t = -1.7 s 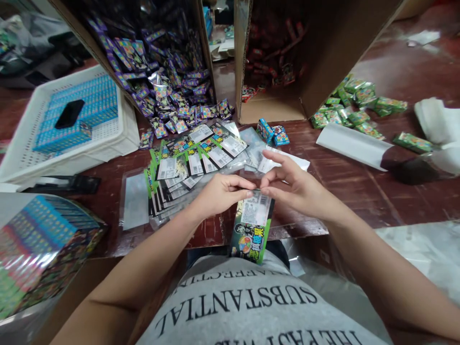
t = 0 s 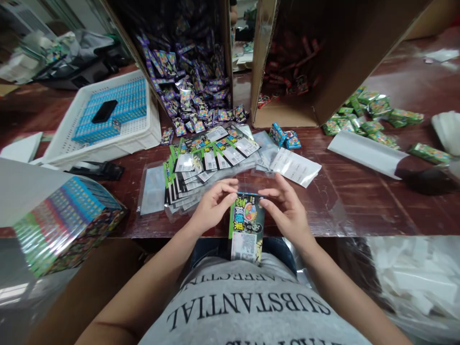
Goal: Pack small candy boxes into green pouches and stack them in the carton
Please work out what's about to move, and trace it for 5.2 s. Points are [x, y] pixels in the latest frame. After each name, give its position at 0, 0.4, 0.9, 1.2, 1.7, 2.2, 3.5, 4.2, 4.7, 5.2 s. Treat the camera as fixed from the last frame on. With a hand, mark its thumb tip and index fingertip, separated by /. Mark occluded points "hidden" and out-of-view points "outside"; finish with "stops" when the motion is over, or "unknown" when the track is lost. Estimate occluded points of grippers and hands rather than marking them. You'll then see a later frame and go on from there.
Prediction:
filled green candy pouch: [247, 228] [247, 229] [248, 231] [248, 232] [228, 233] [145, 216] [30, 185] [40, 219] [38, 222] hidden
full green candy display box: [66, 222] [66, 222] [66, 222] [66, 222] [66, 222] [81, 220] [133, 231] [126, 224] stops
left hand: [236, 196]/[237, 195] [242, 198]/[241, 199] [241, 205]/[241, 198] [245, 203]/[244, 199] [208, 214]/[230, 197] [94, 239]/[78, 226] [81, 197]/[77, 207] [1, 251]/[14, 240] outside/[8, 249] outside/[27, 235]
right hand: [262, 205]/[276, 175] [261, 200]/[271, 171] [268, 198]/[272, 166] [254, 205]/[254, 200] [240, 206]/[234, 200] [149, 230]/[131, 219] [59, 177]/[51, 173] [65, 198]/[64, 201] [55, 221]/[66, 210] unknown

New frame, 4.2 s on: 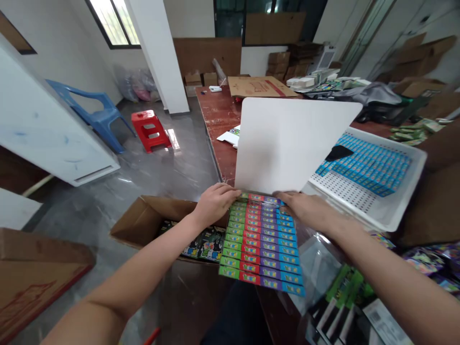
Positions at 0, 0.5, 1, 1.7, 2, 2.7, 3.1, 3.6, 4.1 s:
full green candy display box: [260, 241] [260, 240] [272, 256] [256, 225] [255, 222] [246, 199] stops
left hand: [237, 197]/[242, 194] [232, 192]/[233, 191] [250, 206]/[252, 206] [242, 258]/[255, 237] [240, 252]/[253, 232] [254, 231]/[267, 210] [256, 226]/[273, 206] [256, 227]/[270, 207] [264, 243]/[266, 213]
right hand: [282, 204]/[275, 201] [270, 220]/[271, 209] unknown

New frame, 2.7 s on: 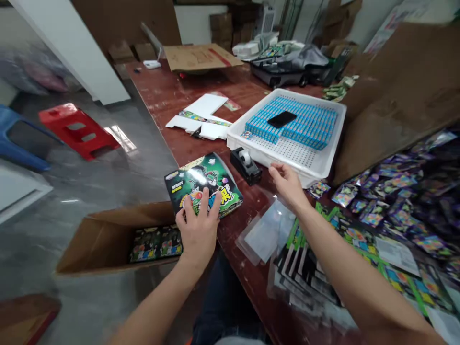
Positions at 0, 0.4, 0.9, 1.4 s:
left hand: [216, 217]/[223, 194] [218, 212]/[227, 188] [218, 213]/[226, 190] [229, 225]/[224, 197]
right hand: [268, 167]/[268, 166] [252, 161]/[253, 167] [261, 176]/[264, 180] [231, 220]/[239, 209]

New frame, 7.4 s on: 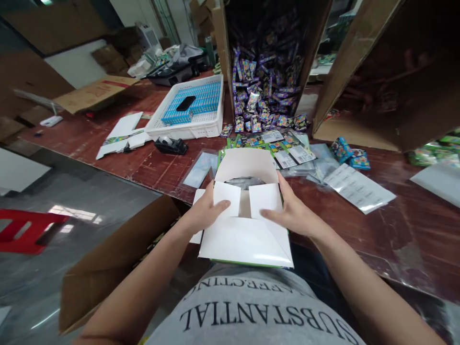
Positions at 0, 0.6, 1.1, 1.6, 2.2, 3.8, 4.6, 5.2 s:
empty white and green display box: [246, 218] [236, 238] hidden [135, 153] [143, 142] hidden [182, 124] [182, 124]
pile of empty green pouches: [270, 150] [270, 150] [270, 150] [270, 150] [250, 158] [252, 138] [216, 150] [216, 150]
green printed pouch: hidden hidden hidden hidden hidden [258, 159] [288, 157] [324, 151]
left hand: [230, 200]/[223, 178] [213, 247]/[216, 237] [144, 263]/[159, 217] unknown
right hand: [260, 211]/[274, 169] [244, 208]/[253, 202] [214, 228]/[236, 219] [191, 178]/[193, 165] [254, 139]/[271, 129] [273, 158]/[271, 153] [289, 144]/[303, 138] [300, 124]/[287, 130]

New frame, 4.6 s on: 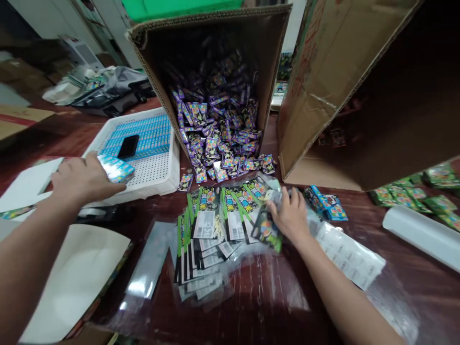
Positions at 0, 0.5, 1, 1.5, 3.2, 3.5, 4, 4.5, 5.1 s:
green printed pouch: [268, 225] [309, 219] stops
green printed pouch: hidden [229, 263] [229, 263] [213, 256] [215, 257] [206, 245] [240, 299] [242, 287] [243, 277]
bunch of blue candy boxes: hidden [248, 193] [268, 207] [283, 196] [255, 194] stops
right hand: [266, 204]/[278, 191] [275, 194]/[259, 188] [275, 195]/[268, 195] [283, 186]/[278, 179] [250, 252]/[255, 259] [257, 259]/[261, 261] [244, 259]/[248, 251] [260, 272]/[258, 265] [247, 249]/[246, 227]

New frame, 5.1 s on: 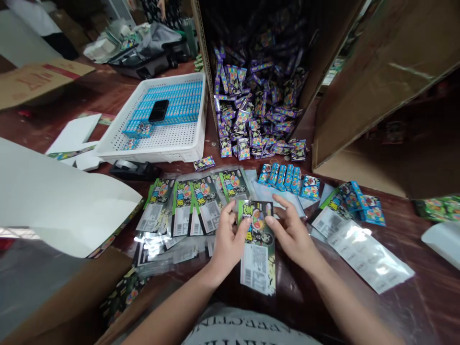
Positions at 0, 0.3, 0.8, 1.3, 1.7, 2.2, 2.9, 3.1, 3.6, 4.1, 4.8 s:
green printed pouch: [257, 245] [251, 265] [239, 252] [242, 249] [252, 255] [252, 247] [272, 268] [279, 269] stops
small blue candy box: [310, 188] [310, 188] [310, 188] [310, 188] [310, 188] [310, 191] [314, 283] [316, 280] hidden hidden hidden
purple candy packet: hidden hidden hidden [291, 173] [320, 189] [325, 195] [323, 289] [323, 288] hidden hidden hidden
small red candy boxes: hidden hidden hidden hidden hidden hidden hidden hidden [358, 134] [337, 125] [442, 205]
left hand: [247, 220]/[236, 202] [244, 230]/[247, 220] [229, 212]/[234, 204] [238, 222]/[255, 209] [257, 259]/[276, 263] [260, 279]/[262, 231] [281, 301]/[278, 253] [286, 301]/[282, 253] [274, 278]/[281, 255] [368, 135]/[357, 120] outside
right hand: [265, 223]/[266, 204] [266, 227]/[260, 226] [255, 169]/[252, 149] [287, 181]/[283, 150] [314, 202]/[310, 173] [309, 215]/[310, 185] [315, 312]/[307, 254] [329, 304]/[318, 266] [314, 321]/[314, 259] outside outside

